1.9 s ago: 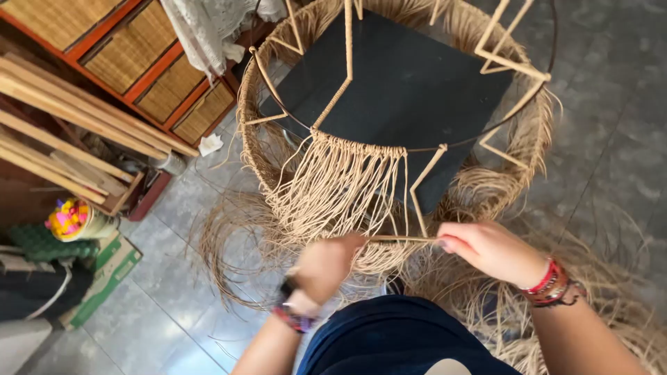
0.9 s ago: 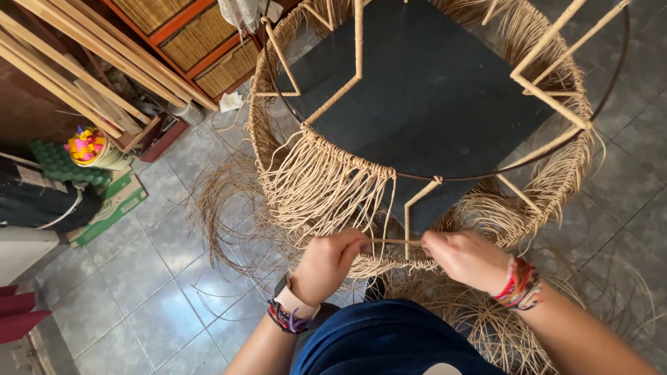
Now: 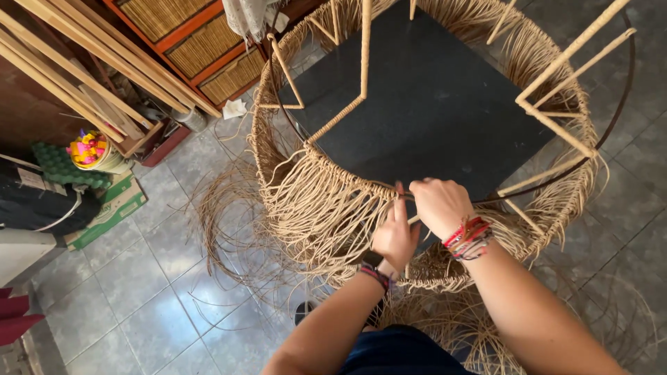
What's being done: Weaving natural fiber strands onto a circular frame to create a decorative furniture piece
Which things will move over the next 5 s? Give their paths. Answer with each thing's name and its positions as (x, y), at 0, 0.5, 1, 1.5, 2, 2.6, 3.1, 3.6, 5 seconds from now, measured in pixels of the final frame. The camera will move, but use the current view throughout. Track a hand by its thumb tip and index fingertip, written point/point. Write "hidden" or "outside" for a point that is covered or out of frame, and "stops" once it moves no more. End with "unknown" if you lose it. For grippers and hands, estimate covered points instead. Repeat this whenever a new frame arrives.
tan fiber strand: (404, 194) (415, 221) (414, 215) (404, 227) (405, 225) (403, 227) (403, 223) (403, 225) (395, 226)
left hand: (422, 226)/(402, 195) (413, 267)/(416, 266) (411, 209)/(407, 206) (399, 273)/(401, 280) (415, 241)/(419, 251) (417, 269)/(418, 283) (404, 241)/(414, 244) (411, 269)/(413, 283) (401, 278)/(405, 276)
right hand: (421, 198)/(416, 195) (426, 248)/(414, 236) (428, 236)/(424, 233) (415, 235)/(411, 234) (415, 229)/(413, 231) (407, 230)/(405, 232) (410, 230)/(407, 233) (406, 233)/(402, 232) (400, 227)/(390, 227)

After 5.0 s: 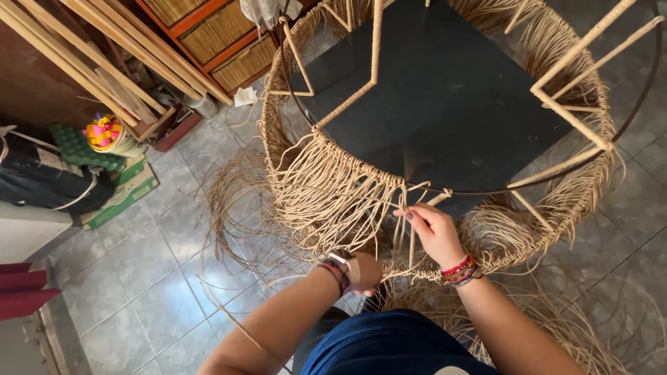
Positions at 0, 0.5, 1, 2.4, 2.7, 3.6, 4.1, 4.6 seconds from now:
left hand: (405, 266)/(409, 265) (386, 257)/(385, 259) (383, 198)/(399, 213) (409, 238)/(402, 254) (381, 257)/(391, 255) outside outside outside
right hand: (407, 215)/(397, 214) (405, 214)/(397, 214) (404, 217)/(394, 225) (427, 235)/(424, 237) (411, 189)/(406, 179) outside outside outside

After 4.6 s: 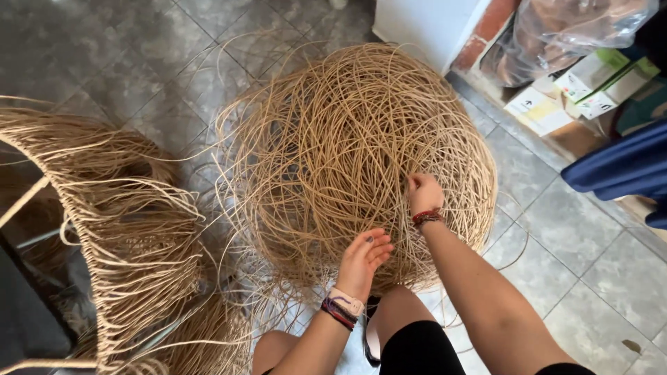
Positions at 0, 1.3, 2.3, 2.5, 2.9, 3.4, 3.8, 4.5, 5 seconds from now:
tan fiber strand: (410, 181) (517, 342) (572, 366) (585, 370) outside (509, 351) outside (451, 328) (446, 239)
left hand: (371, 239)/(383, 231) (519, 373)/(516, 369) outside (537, 293)/(597, 312) (498, 281)/(545, 309) outside (422, 263)/(434, 269) outside (421, 298)/(444, 283)
right hand: (408, 177)/(408, 176) (484, 292)/(464, 301) (529, 308)/(520, 304) outside outside (466, 288)/(454, 298) outside (435, 250)/(407, 254) (466, 227)/(452, 251)

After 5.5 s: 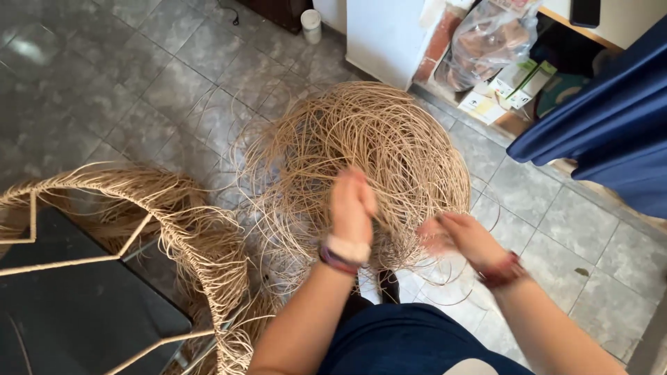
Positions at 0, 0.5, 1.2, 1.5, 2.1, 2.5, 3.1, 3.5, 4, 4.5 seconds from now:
tan fiber strand: (401, 210) (407, 223) (430, 229) (431, 239) (404, 282) (371, 338) outside outside outside outside
left hand: (351, 174)/(365, 175) (393, 216)/(400, 220) (411, 205)/(423, 203) (413, 211)/(433, 207) (371, 272)/(387, 257) (359, 350)/(380, 324) outside outside outside outside
right hand: (437, 216)/(426, 226) (419, 231)/(416, 244) (443, 233)/(434, 251) (453, 260)/(435, 266) (438, 292)/(421, 298) (397, 340)/(393, 354) outside outside outside outside

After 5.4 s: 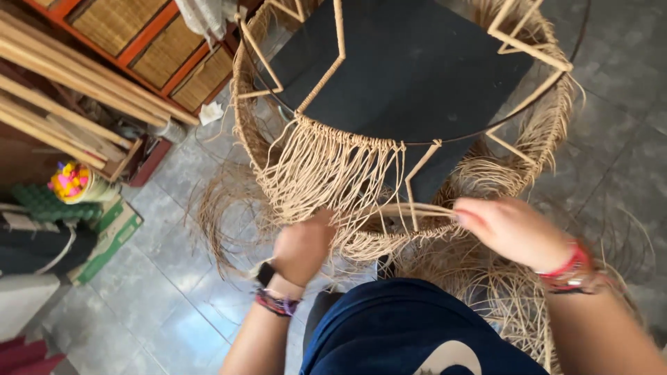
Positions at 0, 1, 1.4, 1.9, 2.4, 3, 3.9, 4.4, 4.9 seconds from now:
tan fiber strand: (401, 210) (402, 204) (406, 201) (410, 131) (417, 157) (429, 157) (411, 178) (414, 187) (416, 192)
left hand: (348, 225)/(339, 221) (348, 212)/(353, 207) (350, 228)/(356, 216) (429, 194)/(439, 173) (416, 179)/(417, 175) (424, 155)/(420, 152) (424, 206)/(429, 207) (440, 269)/(440, 275) (415, 266)/(415, 275)
right hand: (458, 223)/(446, 214) (464, 206)/(469, 218) (468, 195)/(451, 192) (447, 129)/(438, 123) (422, 167)/(419, 132) (444, 171)/(441, 161) (420, 182)/(418, 183) (420, 178)/(416, 179) (413, 176)/(409, 180)

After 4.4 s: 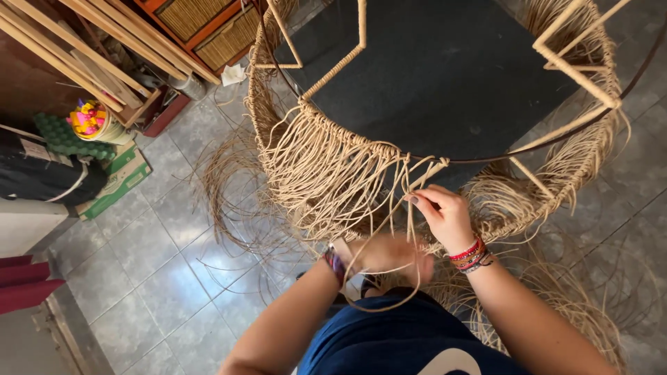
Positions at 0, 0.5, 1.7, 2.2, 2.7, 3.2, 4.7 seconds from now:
tan fiber strand: (407, 203) (407, 210) (403, 185) (403, 185) (403, 198) (399, 197) (410, 172)
left hand: (415, 292)/(415, 297) (389, 284)/(388, 293) (411, 251)/(408, 270) (402, 237)/(416, 227) (379, 254)/(378, 257) (395, 233)/(382, 235) (387, 124)/(394, 131)
right hand: (414, 195)/(410, 196) (406, 194)/(402, 196) (406, 196)/(398, 197) (403, 196)/(398, 196) (407, 194)/(398, 194) (408, 198)/(399, 194) (428, 212)/(419, 208)

